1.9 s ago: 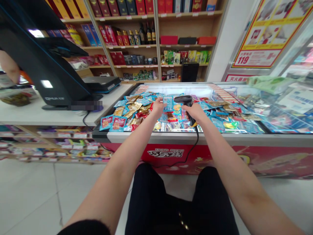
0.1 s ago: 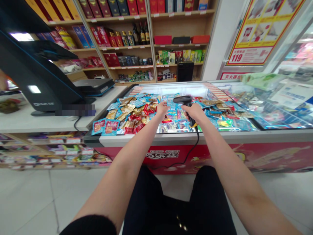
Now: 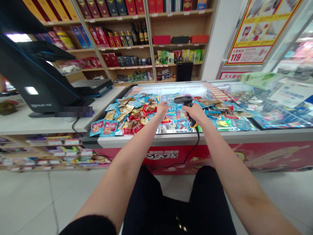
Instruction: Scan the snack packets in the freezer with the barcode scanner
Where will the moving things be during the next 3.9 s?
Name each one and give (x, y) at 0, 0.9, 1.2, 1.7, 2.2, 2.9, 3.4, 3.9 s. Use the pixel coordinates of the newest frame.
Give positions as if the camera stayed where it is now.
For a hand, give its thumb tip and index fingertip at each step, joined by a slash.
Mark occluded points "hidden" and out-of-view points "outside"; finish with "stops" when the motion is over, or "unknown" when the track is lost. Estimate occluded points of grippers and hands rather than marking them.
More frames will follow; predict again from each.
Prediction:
black barcode scanner: (187, 103) (221, 104) (203, 106) (178, 110) stops
blue snack packet: (171, 106) (203, 102) hidden hidden hidden hidden hidden hidden
red snack packet: hidden hidden hidden (163, 113) (163, 109) (159, 103) stops
right hand: (182, 108)/(185, 111) (213, 107)/(216, 110) (197, 109)/(200, 112) (174, 115)/(177, 117) (173, 114)/(176, 116) (172, 115)/(175, 117) (174, 116)/(176, 117) (175, 116)/(178, 119)

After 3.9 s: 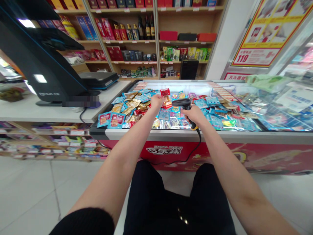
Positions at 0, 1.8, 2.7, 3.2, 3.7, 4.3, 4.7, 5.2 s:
black barcode scanner: (185, 105) (232, 104) (187, 108) (183, 108) (185, 105) (187, 105) (188, 105) (201, 106)
red snack packet: (166, 98) (211, 97) hidden hidden hidden hidden hidden hidden
blue snack packet: hidden hidden (165, 115) hidden hidden (167, 100) (168, 99) (180, 102)
left hand: (166, 99)/(163, 99) (207, 98)/(208, 94) (167, 115)/(162, 108) unknown
right hand: (182, 112)/(185, 115) (224, 108)/(227, 111) (182, 114)/(186, 115) (179, 114)/(182, 115) (180, 113)/(184, 113) (183, 112)/(186, 113) (183, 112)/(186, 113) (195, 112)/(199, 113)

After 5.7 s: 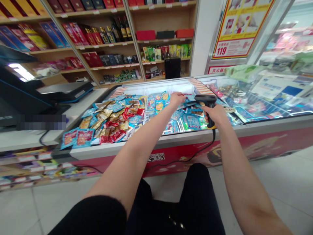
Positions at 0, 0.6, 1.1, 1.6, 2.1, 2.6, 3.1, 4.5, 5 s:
black barcode scanner: (208, 102) (177, 108) (156, 112) (158, 112) (162, 112) (163, 110) (157, 108) (193, 102) (200, 103)
red snack packet: hidden hidden (141, 113) (149, 113) (150, 111) (146, 107) (142, 107) (174, 101) (191, 106)
left hand: (186, 97)/(184, 94) (150, 107)/(152, 104) (136, 113)/(126, 111) (142, 110)/(140, 111) (154, 117)/(150, 109) (147, 113)/(144, 105) (144, 109)/(142, 105) (181, 98)/(178, 99) (179, 102)/(177, 95)
right hand: (201, 108)/(205, 109) (173, 115)/(176, 115) (152, 119)/(155, 120) (156, 120)/(158, 120) (159, 119)/(161, 118) (159, 118)/(162, 117) (153, 113)/(156, 116) (187, 106)/(189, 108) (193, 108)/(196, 111)

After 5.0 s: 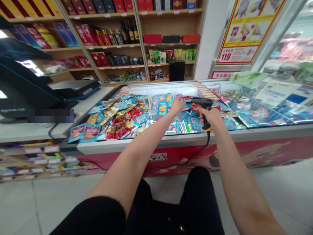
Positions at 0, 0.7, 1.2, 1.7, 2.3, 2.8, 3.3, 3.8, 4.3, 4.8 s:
black barcode scanner: (205, 105) (166, 111) (162, 113) (162, 112) (161, 112) (163, 112) (167, 113) (201, 106) (205, 107) (175, 109)
blue snack packet: hidden (145, 118) (147, 117) (147, 108) (145, 107) (149, 108) (152, 108) (183, 102) (188, 106) hidden
left hand: (184, 103)/(182, 97) (143, 121)/(145, 115) (147, 123)/(148, 115) (145, 110)/(145, 110) (144, 109)/(144, 109) unknown
right hand: (198, 110)/(200, 113) (162, 116)/(164, 118) (158, 119)/(160, 121) (158, 117)/(161, 119) (158, 119)/(162, 120) (160, 120)/(163, 121) (165, 120)/(168, 122) (195, 111)/(199, 113) (198, 113)/(202, 116) (171, 113)/(174, 115)

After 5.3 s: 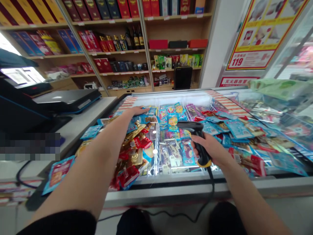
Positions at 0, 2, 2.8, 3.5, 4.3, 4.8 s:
black barcode scanner: (195, 131) (191, 109) (190, 110) (192, 111) (216, 104) (220, 103)
blue snack packet: hidden (165, 109) (168, 105) (169, 106) (185, 110) (197, 115)
left hand: (152, 112)/(147, 110) (159, 106)/(161, 109) (164, 109)/(162, 108) (163, 109)/(163, 108) (181, 113)/(180, 111) (178, 117)/(180, 114)
right hand: (191, 137)/(194, 140) (188, 110)/(190, 115) (186, 114)/(191, 120) (188, 115)/(194, 121) (210, 106)/(211, 109) (213, 106)/(213, 108)

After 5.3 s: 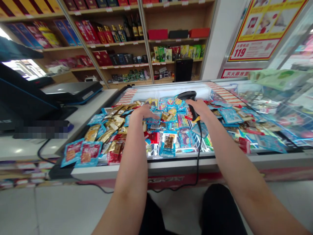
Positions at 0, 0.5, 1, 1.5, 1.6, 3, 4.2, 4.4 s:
black barcode scanner: (189, 99) (185, 102) (185, 101) (187, 98) (187, 98) (187, 98) (214, 88) (216, 88)
blue snack packet: (154, 119) (159, 105) (157, 96) (169, 102) (169, 102) (169, 101) (189, 97) (195, 104)
left hand: (157, 118)/(152, 112) (160, 110)/(155, 102) (156, 99)/(155, 98) (166, 105)/(166, 101) (166, 105)/(166, 102) (165, 105)/(166, 101) (187, 100)/(187, 98) (189, 104)/(190, 101)
right hand: (185, 102)/(188, 105) (181, 105)/(184, 108) (182, 103)/(185, 106) (184, 100)/(186, 104) (184, 101)/(186, 104) (184, 100)/(186, 104) (209, 91)/(210, 93) (211, 91)/(211, 94)

